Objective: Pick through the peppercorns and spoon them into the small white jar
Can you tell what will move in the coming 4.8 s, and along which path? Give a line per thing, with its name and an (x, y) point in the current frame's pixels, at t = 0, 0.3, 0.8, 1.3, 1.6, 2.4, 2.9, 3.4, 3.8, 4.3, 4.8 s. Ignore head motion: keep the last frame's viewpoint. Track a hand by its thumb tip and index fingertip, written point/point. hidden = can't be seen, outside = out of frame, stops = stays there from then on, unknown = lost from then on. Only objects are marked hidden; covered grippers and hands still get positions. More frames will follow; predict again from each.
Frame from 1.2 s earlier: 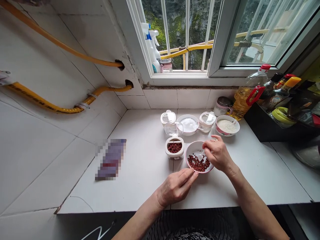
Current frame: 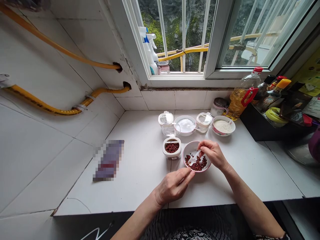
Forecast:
small white plastic spoon: (195, 157) (196, 150) (180, 143) (193, 154) (193, 154) (194, 157) (194, 152) (195, 147) (182, 144) (198, 145) (206, 151)
right hand: (201, 148)/(199, 151) (204, 141)/(201, 142) (193, 146)/(188, 148) (198, 148)/(194, 152) (201, 146)/(198, 150) (199, 149)/(196, 153) (201, 145)/(198, 147) (201, 139)/(202, 141) (191, 143)/(187, 143) (203, 142)/(199, 144) (207, 145)/(204, 151)

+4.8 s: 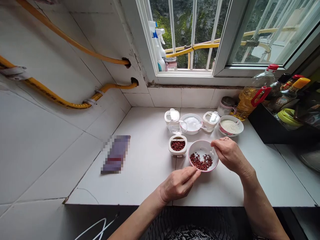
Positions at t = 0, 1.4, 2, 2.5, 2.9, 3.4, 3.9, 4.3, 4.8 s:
small white plastic spoon: (213, 151) (202, 154) (187, 142) (201, 150) (198, 154) (200, 152) (189, 142) (203, 148) (199, 151)
right hand: (214, 145)/(210, 151) (209, 145)/(206, 149) (198, 144)/(193, 145) (207, 145)/(204, 149) (205, 148)/(201, 152) (207, 145)/(205, 148) (199, 143)/(194, 145) (209, 144)/(205, 147) (206, 145)/(203, 150)

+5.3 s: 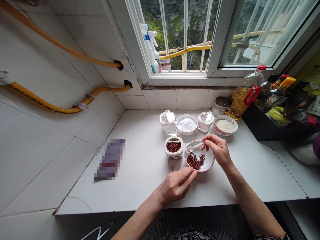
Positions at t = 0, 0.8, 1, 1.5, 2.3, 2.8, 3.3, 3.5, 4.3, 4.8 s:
small white plastic spoon: (195, 147) (199, 153) (195, 157) (196, 154) (196, 154) (187, 141) (198, 152) (194, 154) (191, 142) (196, 146)
right hand: (204, 140)/(202, 142) (205, 146)/(202, 151) (202, 149)/(198, 155) (204, 147)/(201, 151) (203, 147)/(200, 150) (197, 142)/(193, 142) (203, 147)/(200, 150) (201, 148)/(197, 152) (202, 139)/(200, 140) (203, 144)/(200, 146)

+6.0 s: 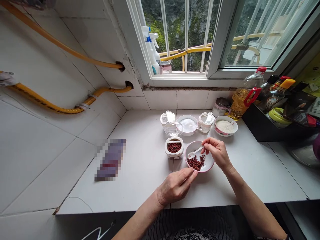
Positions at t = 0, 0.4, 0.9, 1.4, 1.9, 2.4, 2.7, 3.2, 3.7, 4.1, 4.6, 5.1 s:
small white plastic spoon: (196, 151) (181, 144) (195, 158) (198, 154) (186, 140) (198, 146) (194, 154) (196, 154) (196, 159) (197, 158) (197, 159) (200, 158)
right hand: (203, 144)/(202, 146) (193, 146)/(188, 148) (202, 149)/(198, 154) (205, 144)/(203, 147) (196, 140)/(192, 140) (205, 142)/(201, 145) (201, 149)/(198, 154) (204, 148)/(201, 152) stops

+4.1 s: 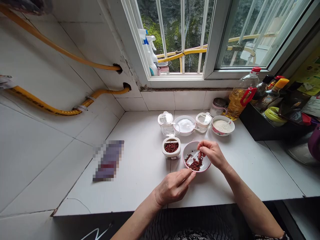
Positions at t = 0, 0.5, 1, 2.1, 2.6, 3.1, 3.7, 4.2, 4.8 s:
small white plastic spoon: (194, 157) (193, 158) (197, 157) (180, 145) (196, 159) (195, 150) (194, 155) (193, 157) (194, 146)
right hand: (200, 149)/(198, 152) (200, 149)/(198, 152) (202, 150)/(199, 153) (192, 147)/(184, 149) (200, 150)/(197, 155) (203, 145)/(199, 148) (200, 150)/(196, 154) (198, 150)/(198, 155) (203, 139)/(202, 141)

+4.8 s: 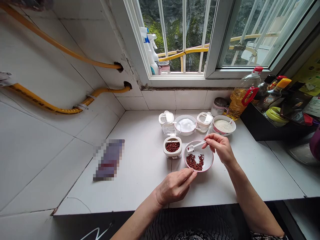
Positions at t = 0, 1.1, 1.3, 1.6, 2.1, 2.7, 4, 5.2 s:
small white plastic spoon: (195, 146) (194, 154) (195, 154) (194, 158) (196, 152) (182, 143) (195, 158) (182, 143)
right hand: (205, 139)/(204, 140) (201, 148)/(199, 151) (203, 146)/(201, 149) (201, 151)/(199, 154) (204, 144)/(203, 146) (194, 145)/(190, 147) (201, 150)/(199, 154) (194, 146)/(189, 148)

